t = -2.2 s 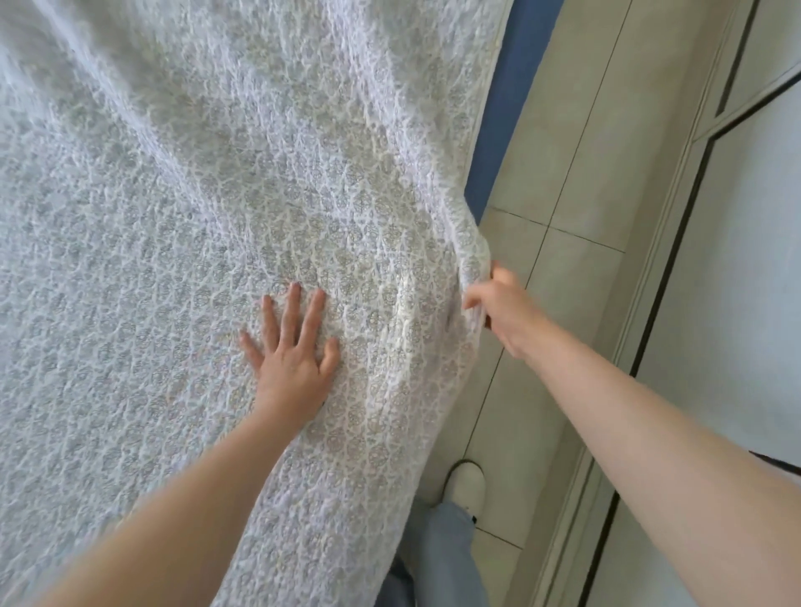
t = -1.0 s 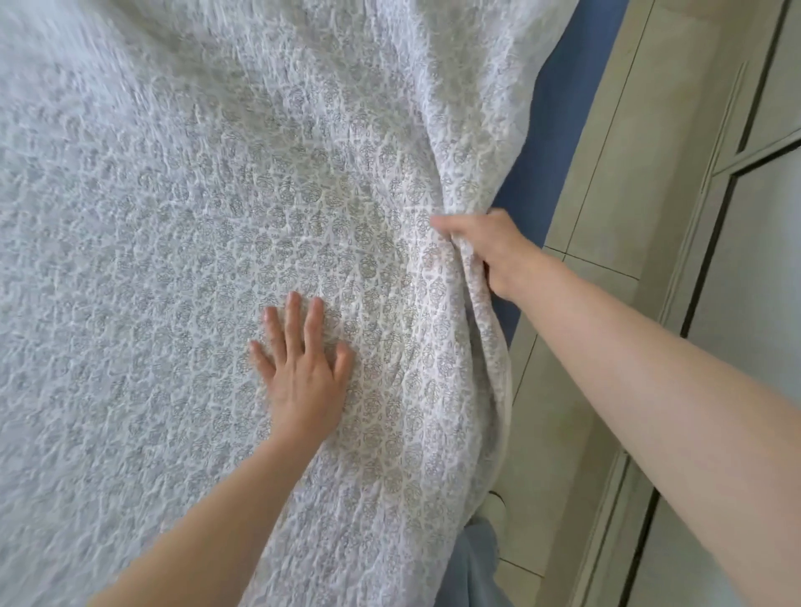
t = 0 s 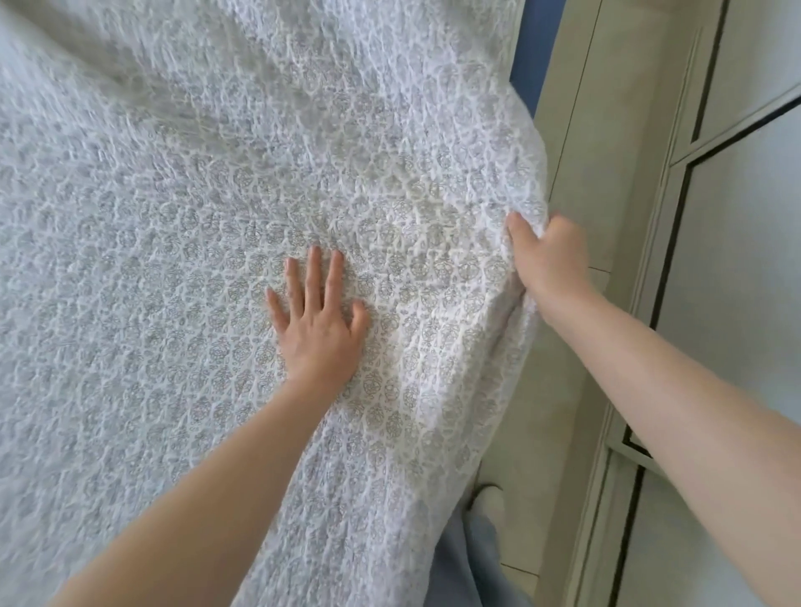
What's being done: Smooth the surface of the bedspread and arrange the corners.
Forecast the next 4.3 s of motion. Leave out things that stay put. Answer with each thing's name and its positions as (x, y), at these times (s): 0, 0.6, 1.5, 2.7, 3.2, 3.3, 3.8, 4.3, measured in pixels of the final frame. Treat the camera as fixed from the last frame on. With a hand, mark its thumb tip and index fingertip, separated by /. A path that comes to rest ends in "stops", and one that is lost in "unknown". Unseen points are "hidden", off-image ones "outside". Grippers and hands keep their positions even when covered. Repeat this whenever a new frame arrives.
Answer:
white quilted bedspread: (263, 282) (290, 237) (321, 149) (255, 58) (302, 44) (316, 46) (335, 57) outside
left hand: (356, 297)/(328, 252) (369, 267)/(340, 218) (388, 240)/(354, 199) (370, 140)/(343, 98) (383, 89)/(358, 40) (383, 86)/(359, 37) (384, 79)/(355, 29) (426, 33)/(370, 17)
right hand: (521, 211)/(524, 240) (514, 161)/(517, 174) (491, 14)/(495, 55) outside/(416, 13) outside outside (660, 78)/(666, 61) outside

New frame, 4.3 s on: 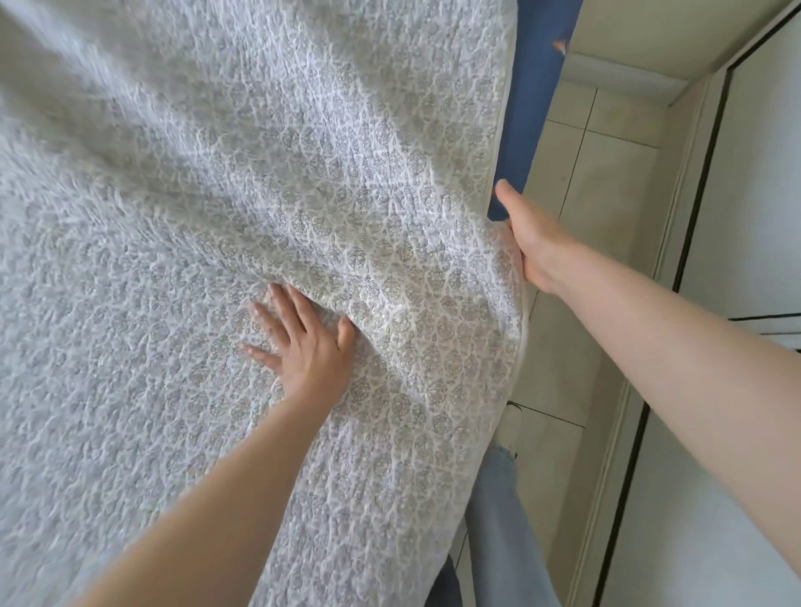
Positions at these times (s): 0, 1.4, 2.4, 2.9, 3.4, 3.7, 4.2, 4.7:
white quilted bedspread: (257, 294) (255, 220) (321, 191) (322, 131) (273, 91) (297, 72) (309, 66) (317, 57)
left hand: (342, 316)/(290, 288) (344, 249)/(305, 208) (435, 211)/(406, 166) (406, 158)/(370, 120) (399, 149)/(358, 117) (399, 152)/(368, 112) (398, 119)/(371, 77) (396, 90)/(362, 53)
right hand: (494, 173)/(498, 204) (443, 137)/(474, 141) (548, 220)/(546, 205) outside/(523, 62) (415, 40)/(436, 49) (514, 12)/(529, 26) outside/(522, 13) outside/(548, 7)

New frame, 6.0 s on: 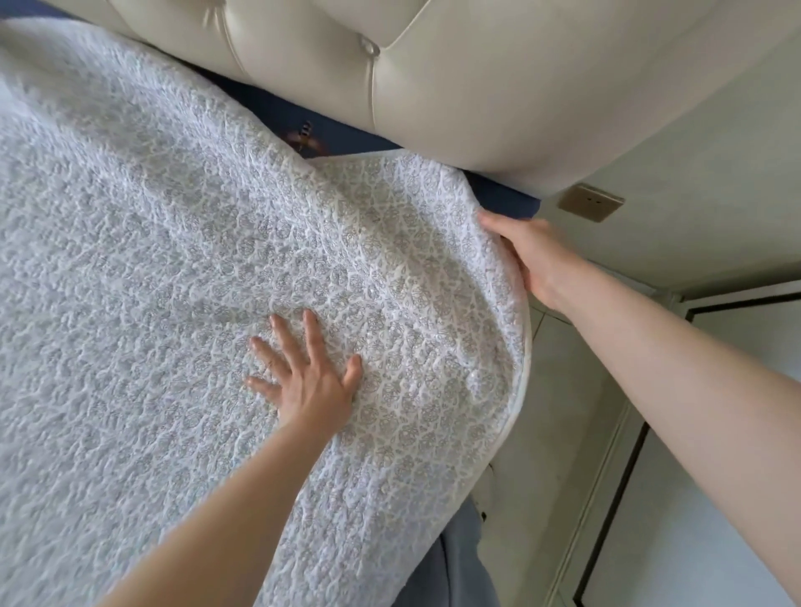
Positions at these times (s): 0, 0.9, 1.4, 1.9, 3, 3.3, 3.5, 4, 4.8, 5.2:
white quilted bedspread: (244, 332) (193, 284) (137, 228) (148, 215) (239, 256) (247, 254) (251, 256) (248, 252) (269, 264) (283, 266)
left hand: (357, 349)/(305, 311) (317, 248)/(281, 206) (319, 119)/(296, 137) (291, 85)/(308, 136) (410, 180)/(399, 153) (409, 184)/(401, 153) (408, 183)/(398, 151) (413, 189)/(403, 154) (413, 184)/(414, 162) (414, 164)/(398, 185)
right hand: (465, 213)/(471, 232) (453, 196)/(465, 212) (487, 190)/(467, 147) (526, 190)/(479, 167) (542, 216)/(555, 219) (534, 199)/(534, 218) (526, 203)/(527, 218) (522, 196)/(515, 216) (547, 201)/(545, 221) (545, 215)/(559, 226)

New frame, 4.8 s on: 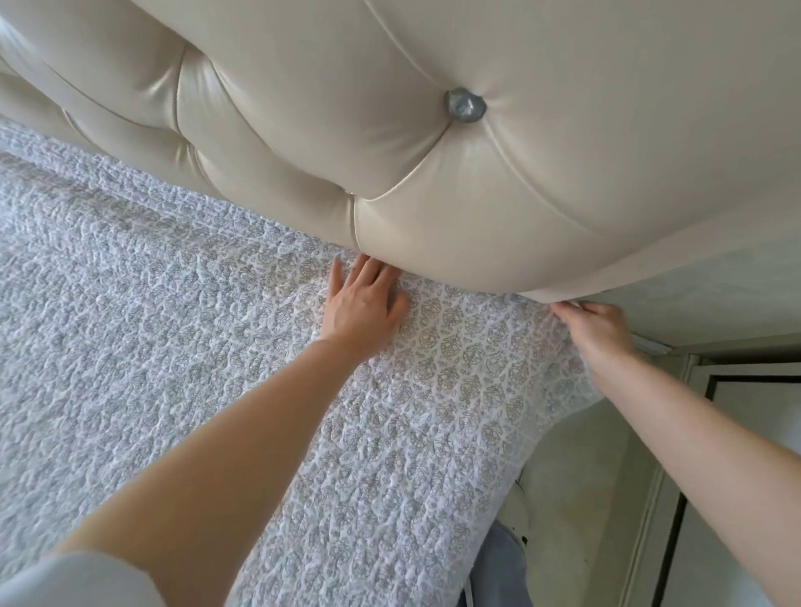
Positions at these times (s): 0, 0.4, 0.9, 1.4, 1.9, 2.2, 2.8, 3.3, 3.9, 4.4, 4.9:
white quilted bedspread: (250, 388) (267, 383) (287, 388) (244, 379) (255, 382) (243, 381) (220, 372) (212, 372) (89, 390) (12, 417) (59, 477)
left hand: (403, 288)/(403, 259) (403, 264)/(389, 282) (323, 236)/(317, 248) (396, 294)/(400, 269) (421, 309)/(410, 267) (420, 302)/(410, 265) (390, 299)/(382, 268) (394, 298)/(379, 255) (254, 338)/(225, 296) (236, 370)/(191, 337) (150, 487)/(113, 481)
right hand: (548, 298)/(548, 318) (547, 308)/(564, 319) (550, 301)/(581, 304) (486, 318)/(541, 320) (496, 330)/(543, 333) (494, 321)/(531, 335) (493, 294)/(533, 316) (492, 291)/(529, 315) (298, 331)/(310, 297) (176, 268)/(176, 224) (60, 457)/(35, 421)

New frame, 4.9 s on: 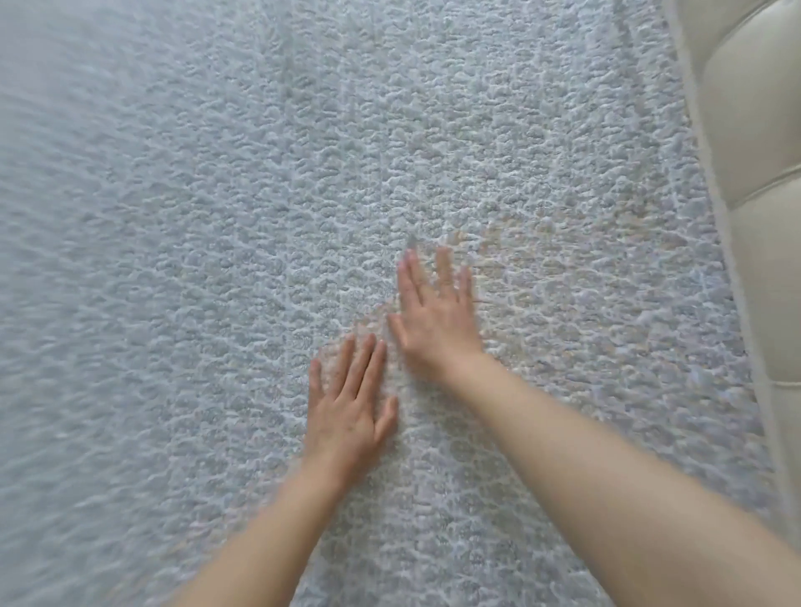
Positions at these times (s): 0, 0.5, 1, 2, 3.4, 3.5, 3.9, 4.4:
white quilted bedspread: (369, 307) (263, 351) (157, 408) outside outside outside outside outside
left hand: (392, 393)/(376, 345) (183, 466)/(148, 431) outside outside outside outside outside outside
right hand: (390, 305)/(404, 256) (352, 264)/(378, 223) (219, 328)/(260, 281) outside outside outside outside outside

